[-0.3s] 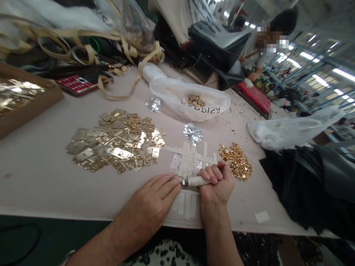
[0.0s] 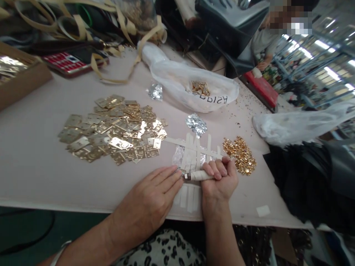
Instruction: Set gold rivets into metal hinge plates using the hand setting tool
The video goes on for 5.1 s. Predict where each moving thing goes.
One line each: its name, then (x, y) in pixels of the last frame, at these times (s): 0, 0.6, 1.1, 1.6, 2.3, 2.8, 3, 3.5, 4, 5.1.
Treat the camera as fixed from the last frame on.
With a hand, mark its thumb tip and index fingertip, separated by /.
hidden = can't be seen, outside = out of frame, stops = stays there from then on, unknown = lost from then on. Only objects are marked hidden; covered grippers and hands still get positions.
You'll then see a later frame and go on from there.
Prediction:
tape-wrapped hand setting tool: (204, 174) (213, 177) (209, 174) (212, 174) (205, 174) (206, 173) (231, 187) (253, 209) (235, 205) (205, 187)
gold metal hinge plate: (185, 176) (183, 175) (182, 175) (184, 175) (181, 173) (180, 174) (181, 176) (185, 180) (183, 193) (181, 192)
left hand: (173, 191)/(185, 181) (175, 193)/(185, 183) (176, 193)/(185, 183) (176, 194)/(185, 183) (176, 194)/(185, 183) (174, 191)/(181, 189) (177, 183)/(190, 177) (186, 193)/(185, 189) (181, 201)/(182, 198) (172, 209)/(182, 199)
right hand: (234, 155)/(227, 161) (236, 161)/(221, 168) (225, 158)/(211, 168) (228, 152)/(216, 161) (204, 155)/(193, 165) (204, 156)/(195, 165) (230, 166)/(220, 176) (255, 187)/(241, 192) (236, 183)/(224, 190) (233, 162)/(226, 171)

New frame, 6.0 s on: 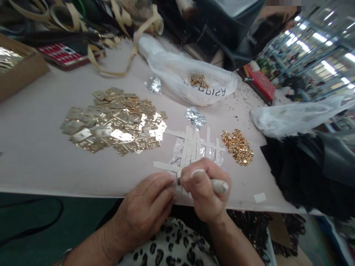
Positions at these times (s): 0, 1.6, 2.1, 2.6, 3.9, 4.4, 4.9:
tape-wrapped hand setting tool: (204, 183) (232, 188) (232, 189) (231, 189) (219, 162) stops
gold metal hinge plate: (176, 180) hidden (200, 127) hidden hidden hidden hidden
right hand: (204, 175)/(191, 190) (210, 177)/(216, 182) unknown

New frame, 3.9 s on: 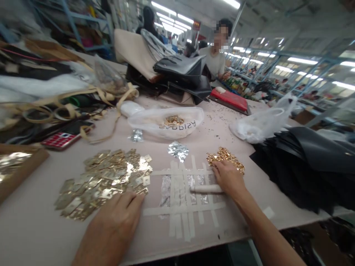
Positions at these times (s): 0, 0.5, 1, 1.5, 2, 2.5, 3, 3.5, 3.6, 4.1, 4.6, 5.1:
gold metal hinge plate: hidden hidden hidden (156, 202) (165, 199) (168, 201) (171, 203) (173, 205) (173, 204) (175, 208) (183, 202) (177, 204)
left hand: (130, 209)/(142, 202) (128, 206)/(143, 198) (129, 204)/(142, 194) (152, 203)/(151, 197) (165, 200)/(165, 196) unknown
right hand: (213, 168)/(212, 165) (213, 166)/(213, 168) (225, 168)/(222, 170) (233, 186)/(230, 190) (234, 186)/(232, 187) (232, 179)/(231, 184) (225, 192)/(223, 191) (178, 212)/(174, 212) (178, 210)/(174, 211) (178, 210)/(176, 213) (191, 205)/(186, 201) (185, 161)/(180, 160)

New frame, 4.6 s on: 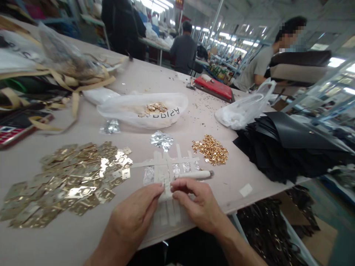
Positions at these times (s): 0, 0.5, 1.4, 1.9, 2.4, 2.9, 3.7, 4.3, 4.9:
tape-wrapped hand setting tool: (195, 175) (195, 175) (195, 175) (195, 175) (186, 176) (190, 177) (180, 182) (183, 180) (173, 182)
gold metal hinge plate: (168, 190) (162, 193) (161, 196) (161, 199) (162, 192) stops
small silver washer: hidden (166, 149) (163, 181) (162, 195) hidden hidden hidden hidden hidden
left hand: (155, 200)/(164, 191) (154, 213)/(166, 197) (153, 214)/(166, 197) (156, 215)/(167, 199) (157, 213)/(166, 199) (159, 213)/(166, 199) (159, 219)/(166, 203) stops
right hand: (175, 192)/(170, 189) (170, 150)/(165, 150) (171, 179)/(165, 185) (167, 193)/(162, 196) (185, 180)/(181, 172) (204, 160)/(202, 161) (191, 154)/(195, 170) (190, 159)/(190, 180) (166, 171)/(174, 190)

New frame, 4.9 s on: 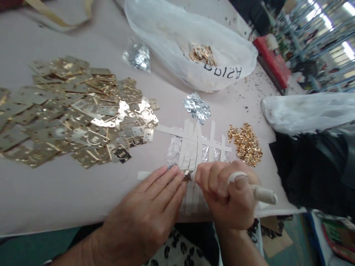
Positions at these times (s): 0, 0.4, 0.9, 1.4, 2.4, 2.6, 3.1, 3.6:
tape-wrapped hand setting tool: (233, 186) (230, 179) (234, 187) (257, 198) (222, 174) (216, 175) (236, 185) hidden
left hand: (179, 203)/(188, 185) (180, 203)/(188, 187) (176, 200)/(186, 189) (179, 192)/(193, 183) (183, 204)/(190, 187) (183, 203)/(190, 188) (181, 202)/(188, 187) (174, 203)/(173, 208)
right hand: (238, 171)/(228, 198) (253, 156)/(240, 185) (239, 167)/(234, 198) (251, 168)/(241, 195) (248, 149)/(240, 167) (247, 149)/(237, 167) (238, 167)/(230, 194) (289, 194)/(266, 228)

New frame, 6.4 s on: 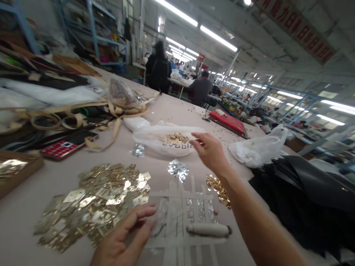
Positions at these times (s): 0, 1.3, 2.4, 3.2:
gold metal hinge plate: hidden hidden (169, 245) (177, 243)
left hand: (149, 221)/(147, 212) (131, 225)/(130, 228) (175, 238)/(169, 239) (176, 248)/(177, 249)
right hand: (194, 143)/(192, 139) (219, 214)/(220, 219) (174, 252)/(172, 248) (180, 245)/(178, 241)

